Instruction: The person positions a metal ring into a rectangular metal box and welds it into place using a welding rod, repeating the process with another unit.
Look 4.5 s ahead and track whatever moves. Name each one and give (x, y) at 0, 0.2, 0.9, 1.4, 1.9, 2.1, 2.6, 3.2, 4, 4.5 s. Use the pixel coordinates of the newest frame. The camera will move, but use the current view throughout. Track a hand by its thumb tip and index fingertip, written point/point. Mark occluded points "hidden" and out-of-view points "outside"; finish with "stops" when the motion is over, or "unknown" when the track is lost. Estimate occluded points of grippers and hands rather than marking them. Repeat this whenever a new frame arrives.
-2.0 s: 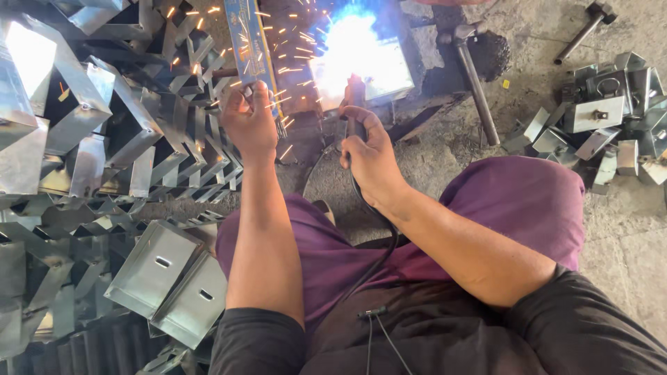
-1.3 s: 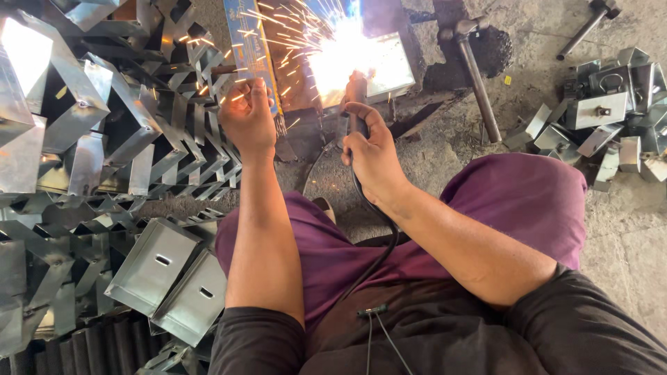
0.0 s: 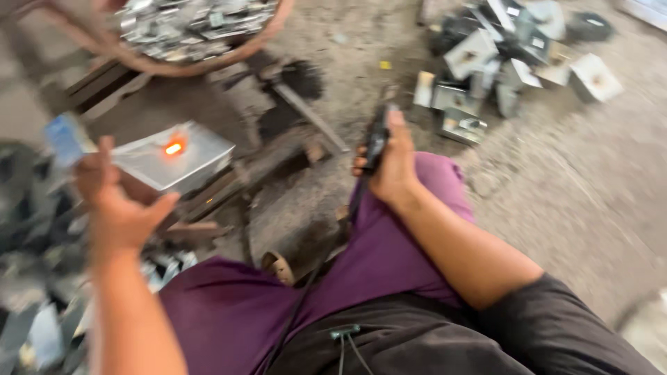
rectangular metal box with welded ring: (172, 158) (188, 164) (421, 70) stops
black electrode holder with cable: (377, 138) (380, 134) (368, 151) (324, 167) (331, 158) (330, 162) (320, 173) (319, 187) stops
welding rod: hidden hidden hidden hidden hidden hidden outside (244, 257) (241, 273) (243, 268)
left hand: (173, 196)/(115, 140) (208, 168)/(222, 106) (155, 196)/(134, 190) (132, 250)/(126, 261) (135, 250)/(134, 256) (141, 253)/(129, 260) outside (235, 276)/(230, 270) (244, 279)/(240, 270) (243, 279)/(243, 267)
right hand: (402, 113)/(372, 131) (382, 120)/(374, 130) (360, 173)/(357, 136) (313, 189)/(315, 162) (314, 192)/(320, 162) (314, 196)/(320, 166) (305, 205)/(312, 175) (308, 211)/(309, 183) stops

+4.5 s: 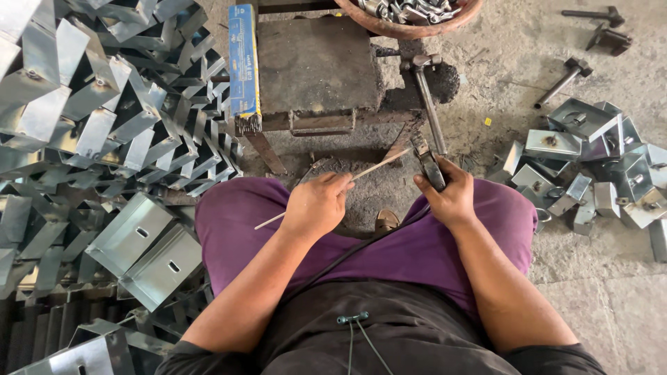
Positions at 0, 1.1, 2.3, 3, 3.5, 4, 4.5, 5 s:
black electrode holder with cable: (429, 167) (406, 189) hidden hidden (551, 233) stops
welding rod: (333, 187) (319, 130) hidden (438, 156) stops
rectangular slotted metal box: (164, 269) (164, 269) (171, 310) (275, 158) (328, 119) stops
metal-handled hammer: (427, 101) (427, 101) (427, 101) (427, 101) (433, 101) (439, 96) (441, 92) (459, 58)
left hand: (344, 187)/(351, 178) (281, 142)/(278, 134) (189, 305)/(187, 303) (268, 166)/(258, 163) (353, 108)/(339, 111) (457, 37)/(458, 14) (452, 65)/(449, 32) (438, 56)/(429, 64)
right hand: (417, 179)/(431, 158) (409, 189)/(395, 193) (419, 176)/(414, 176) (474, 83)/(472, 80) (444, 123)/(443, 123) (439, 112)/(441, 110) (433, 114)/(434, 113) (424, 110)/(446, 75)

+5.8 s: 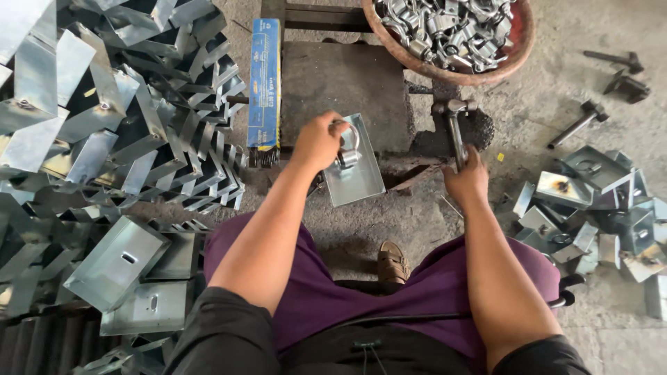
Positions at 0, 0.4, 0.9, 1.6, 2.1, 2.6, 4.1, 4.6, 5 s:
black electrode holder with cable: (565, 294) (565, 294) (565, 294) (565, 299) (566, 301) (606, 253) (537, 196) (537, 188) (551, 204)
welding rod: (454, 209) (454, 209) (454, 209) (454, 209) (446, 226) hidden hidden (491, 160) (483, 145)
rectangular slotted metal box: (350, 161) (346, 145) (341, 105) (335, 108) stops
shiny metal ring with tab: (347, 144) (342, 139) (343, 105) (333, 99) (334, 98) (329, 98) stops
left hand: (345, 123)/(342, 121) (336, 119)/(335, 102) (333, 109)/(326, 107) (336, 102)/(335, 95) (333, 94)/(334, 88) (326, 94)/(322, 85) (325, 92)/(322, 87) stops
right hand: (445, 163)/(469, 143) (445, 164)/(455, 162) (457, 167)/(464, 155) (538, 196)/(552, 181) (544, 304)/(535, 299) (632, 232)/(616, 227) (528, 177)/(533, 183) (522, 183)/(522, 185) (555, 178)/(559, 179)

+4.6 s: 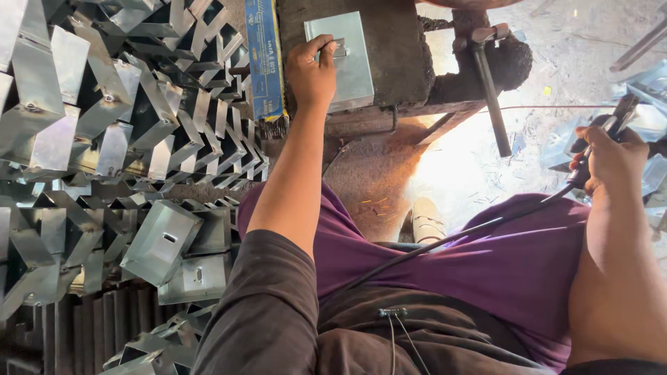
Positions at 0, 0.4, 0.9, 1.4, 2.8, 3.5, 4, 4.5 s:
black electrode holder with cable: (604, 138) (621, 158) (554, 162) (505, 167) (495, 163) (500, 155) (498, 156) (497, 162)
welding rod: (542, 106) (525, 92) (487, 60) (434, 83) (424, 87) (433, 88) (440, 90) (431, 84)
right hand: (585, 131)/(586, 134) (632, 123)/(639, 123) (516, 160)/(556, 150) (467, 172)/(504, 157) (458, 174)/(491, 157) (462, 171)/(492, 156) stops

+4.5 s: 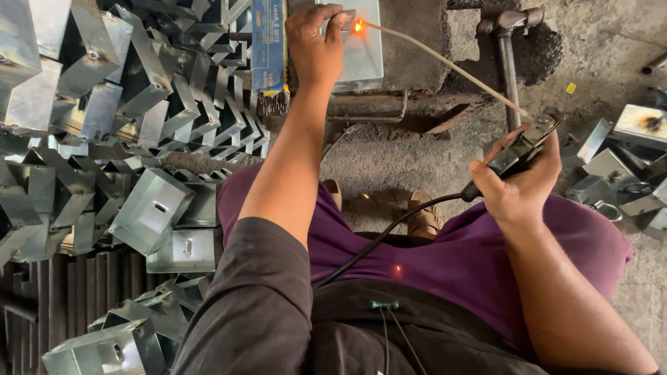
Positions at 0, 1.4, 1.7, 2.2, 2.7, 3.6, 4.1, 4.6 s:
black electrode holder with cable: (515, 154) (513, 147) (553, 137) (552, 134) (543, 133) (598, 133) (560, 128) (544, 129)
welding rod: (450, 65) (452, 66) (548, 34) outside (513, 21) (530, 19) (477, 46) (475, 53)
rectangular slotted metal box: (351, 40) (351, 40) (351, 40) (351, 40) (330, 44) (366, 56) (359, 47) (362, 46)
shiny metal ring with tab: (349, 22) hidden (350, 19) (348, 23) (332, 26) (367, 41) (358, 41) hidden
left hand: (342, 17)/(337, 11) (342, 10)/(339, 5) (344, 13)/(337, 7) (331, 12)/(321, 2) (371, 86)/(308, 60) (325, 98)/(314, 26) (310, 93)/(299, 24) (311, 92)/(302, 25)
right hand: (474, 159)/(512, 144) (472, 157)/(509, 138) (536, 138)/(561, 119) (574, 120)/(571, 100) (573, 107)/(552, 108) (577, 127)/(612, 100) (524, 137)/(558, 116) (514, 138)/(543, 110)

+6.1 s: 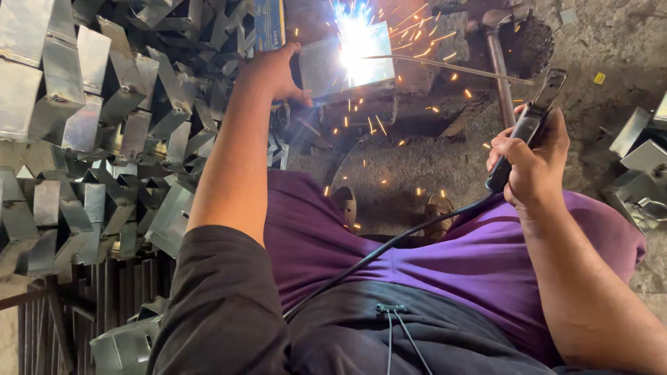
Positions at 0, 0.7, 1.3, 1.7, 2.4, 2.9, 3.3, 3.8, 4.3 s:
black electrode holder with cable: (526, 128) (554, 134) (315, 251) (296, 221) (302, 218) (301, 219) (308, 219) (302, 221) (306, 216)
welding rod: (450, 67) (526, 30) (283, 157) (272, 152) (277, 147) stops
left hand: (304, 109)/(294, 44) (306, 108)/(288, 29) (227, 81)/(217, 75) (221, 77)/(213, 73) (214, 83)/(204, 76) (210, 82)/(204, 76) (210, 88)/(202, 78) (208, 86)/(202, 79) (212, 82)/(207, 77)
right hand: (503, 141)/(520, 112) (543, 130)/(567, 106) (315, 264)/(314, 228) (301, 238)/(285, 201) (307, 235)/(291, 198) (305, 239)/(291, 199) (310, 237)/(298, 196) (307, 239)/(293, 200) (306, 236)/(298, 197)

